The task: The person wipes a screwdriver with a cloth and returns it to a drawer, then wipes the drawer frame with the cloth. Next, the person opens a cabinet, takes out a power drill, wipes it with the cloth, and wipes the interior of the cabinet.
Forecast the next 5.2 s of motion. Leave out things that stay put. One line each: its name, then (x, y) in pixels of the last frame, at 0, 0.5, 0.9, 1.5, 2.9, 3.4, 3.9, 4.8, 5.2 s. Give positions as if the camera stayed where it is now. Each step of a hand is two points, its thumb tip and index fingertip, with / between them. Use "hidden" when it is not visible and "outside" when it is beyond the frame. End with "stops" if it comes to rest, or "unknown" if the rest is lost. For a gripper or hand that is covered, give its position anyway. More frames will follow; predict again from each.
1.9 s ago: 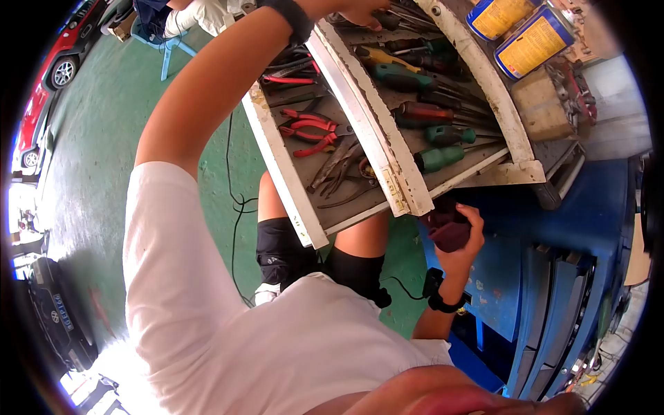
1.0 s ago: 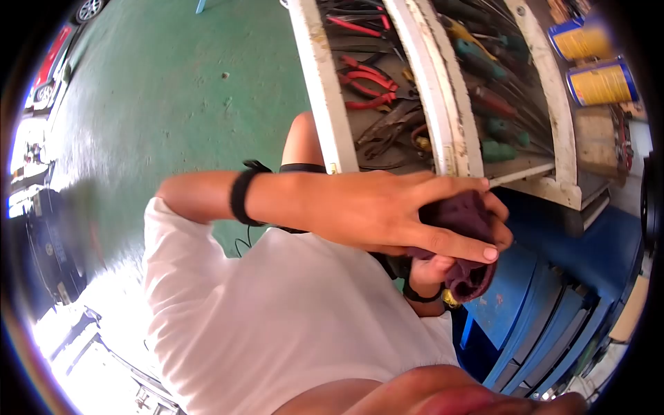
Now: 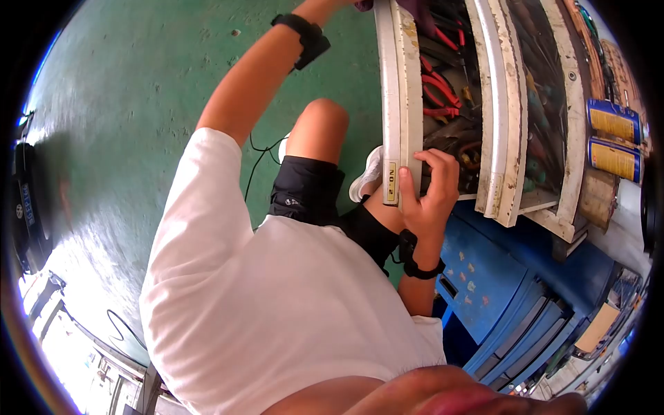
maroon cloth: (409, 31) (408, 40) (416, 86) (419, 15) (440, 123) (440, 122) (470, 134) (461, 138) (461, 137)
dark brown-handled screwdriver: hidden hidden hidden hidden hidden hidden hidden (532, 140) (546, 138)

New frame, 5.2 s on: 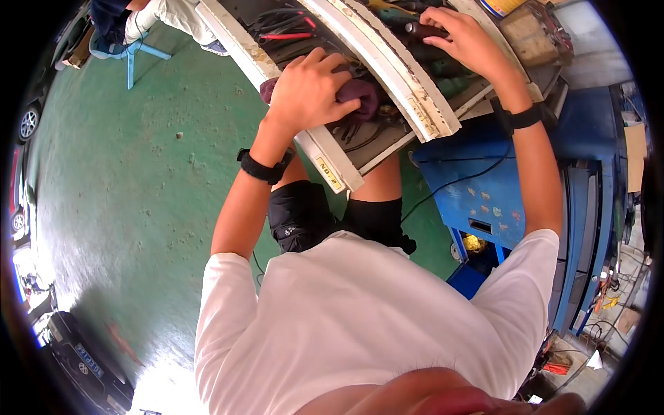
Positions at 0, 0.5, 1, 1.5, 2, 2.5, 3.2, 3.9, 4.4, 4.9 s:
maroon cloth: (353, 96) (357, 96) (355, 94) (351, 89) (302, 163) (266, 180) (285, 177) (319, 189) (304, 176) (288, 166)
long green-handled screwdriver: hidden (425, 55) (424, 51) (476, 22) (330, 174) (286, 184) (319, 188) (353, 186) (324, 177) (302, 172)
left hand: (351, 98)/(342, 83) (355, 99)/(343, 82) (349, 95)/(341, 79) (340, 83)/(339, 72) (263, 127)/(325, 110) (262, 178)/(286, 138) (288, 198)/(265, 111) (351, 213)/(351, 137) (295, 173)/(289, 126) (254, 166)/(251, 130)
right hand: (427, 41)/(423, 20) (427, 65)/(415, 42) (427, 59)/(420, 39) (493, 7)/outside (340, 240)/(320, 246) (327, 239)/(335, 220) (311, 212)/(331, 136) (453, 156)/(369, 157) (401, 150)/(356, 149) (369, 174)/(372, 147)

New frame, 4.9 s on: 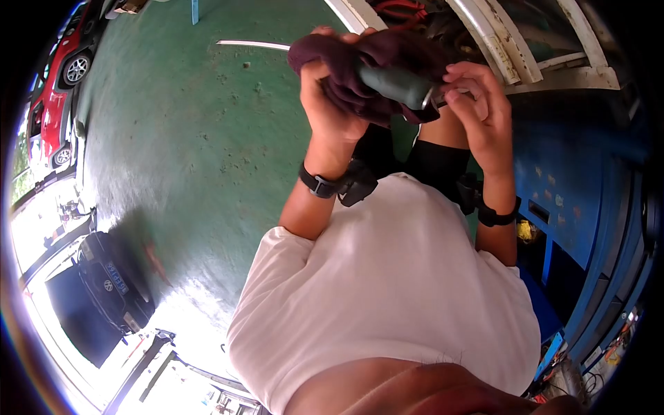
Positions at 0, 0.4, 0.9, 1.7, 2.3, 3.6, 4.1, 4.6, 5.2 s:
maroon cloth: (358, 67) (362, 73) (347, 80) (358, 99) (385, 88) (385, 81) (375, 113) (419, 112) (437, 171)
long green-handled screwdriver: (373, 77) (357, 79) (347, 73) (358, 135) (393, 143) (397, 130) (327, 84) (394, 70) (410, 121)
left hand: (321, 61)/(322, 28) (302, 65)/(315, 38) (299, 60)/(308, 39) (353, 105)/(368, 80) (408, 113)/(400, 81) (400, 95)/(394, 66) (389, 137)/(374, 95) (350, 183)/(324, 122) (365, 123)/(316, 84)
right hand: (445, 95)/(451, 69) (436, 104)/(444, 79) (460, 108)/(458, 96) (454, 100)/(450, 88) (425, 114)/(426, 102) (463, 93)/(453, 92) (377, 171)/(404, 77) (421, 145)/(443, 95) (485, 139)/(456, 99)

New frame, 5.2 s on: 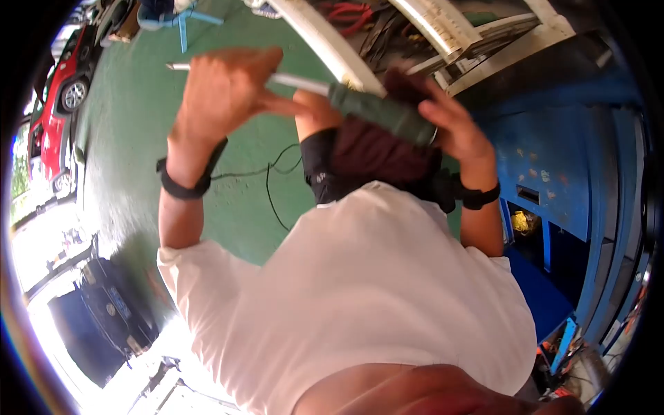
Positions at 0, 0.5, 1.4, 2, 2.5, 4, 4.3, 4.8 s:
maroon cloth: (386, 145) (469, 80) (514, 138) (556, 154) (541, 119) (512, 120) (517, 123) (520, 126)
long green-handled screwdriver: (342, 98) (337, 65) (490, 120) (481, 62) (494, 83) (475, 95) (481, 96) (492, 103)
left hand: (304, 106)/(256, 78) (315, 78)/(259, 79) (460, 120)/(420, 90) (452, 60)/(411, 37) (464, 74)/(433, 51) (450, 90)/(419, 71) (456, 93)/(422, 76) (469, 100)/(438, 80)
right hand: (423, 102)/(396, 78) (494, 103)/(486, 48) (499, 150)/(516, 125) (580, 166)/(585, 158) (511, 124)/(533, 103) (515, 133)/(507, 116) (514, 135)/(511, 119) (517, 142)/(517, 126)

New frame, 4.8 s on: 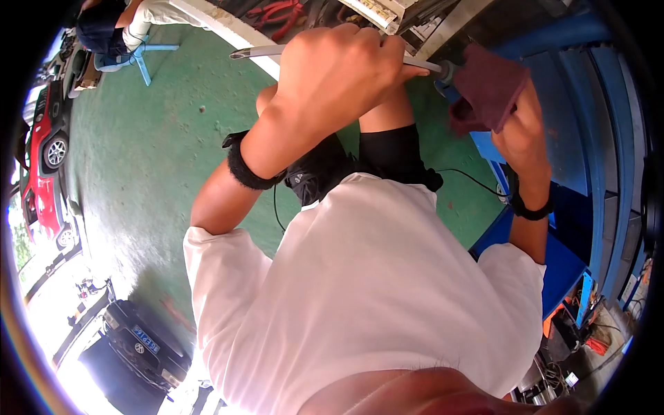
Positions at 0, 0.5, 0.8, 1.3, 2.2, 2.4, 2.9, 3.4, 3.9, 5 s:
maroon cloth: (486, 88) (485, 90) (483, 81) (470, 102) (458, 83) (506, 87) (433, 60) (413, 68) (439, 76) (376, 79)
long green-handled screwdriver: (443, 71) (444, 68) (444, 65) (395, 89) (373, 68) (319, 46) (359, 63) (337, 73) (368, 66) (314, 57)
left hand: (416, 73)/(372, 62) (415, 73)/(364, 65) (416, 69)/(363, 65) (361, 91)/(312, 91) (346, 79)/(293, 93) (298, 62)/(265, 92) (340, 83)/(321, 116) (309, 83)/(266, 96) (329, 73)/(281, 86) (269, 68)/(242, 63)
right hand: (486, 107)/(481, 88) (488, 110)/(487, 94) (488, 104)/(487, 90) (475, 104)/(479, 91) (483, 98)/(477, 69) (511, 80)/(516, 64) (415, 56)/outside (415, 88)/(391, 38) (446, 84)/(446, 48) (380, 63)/(380, 43)

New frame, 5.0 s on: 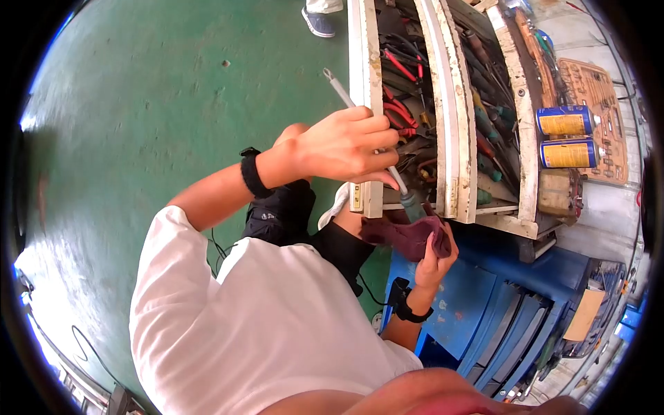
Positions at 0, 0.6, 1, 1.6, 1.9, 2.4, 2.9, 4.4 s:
maroon cloth: (412, 236) (390, 223) (400, 213) (419, 228) (431, 214) (453, 263) (441, 211) (441, 230)
long green-handled screwdriver: (408, 199) (426, 183) (392, 159) (332, 131) (347, 169) (374, 195) (420, 211) (424, 214)
left hand: (390, 184)/(381, 157) (411, 165)/(418, 133) (392, 184)/(398, 183) (341, 164)/(333, 159) (342, 184)/(331, 174) (355, 196)/(351, 190) (398, 206)/(409, 192) (412, 245)/(403, 245)
right hand: (426, 234)/(434, 218) (400, 222)/(407, 204) (391, 197)/(405, 185) (466, 233)/(462, 211) (446, 217)/(462, 199) (496, 274)/(516, 255) (424, 228)/(446, 205) (474, 255)/(466, 215)

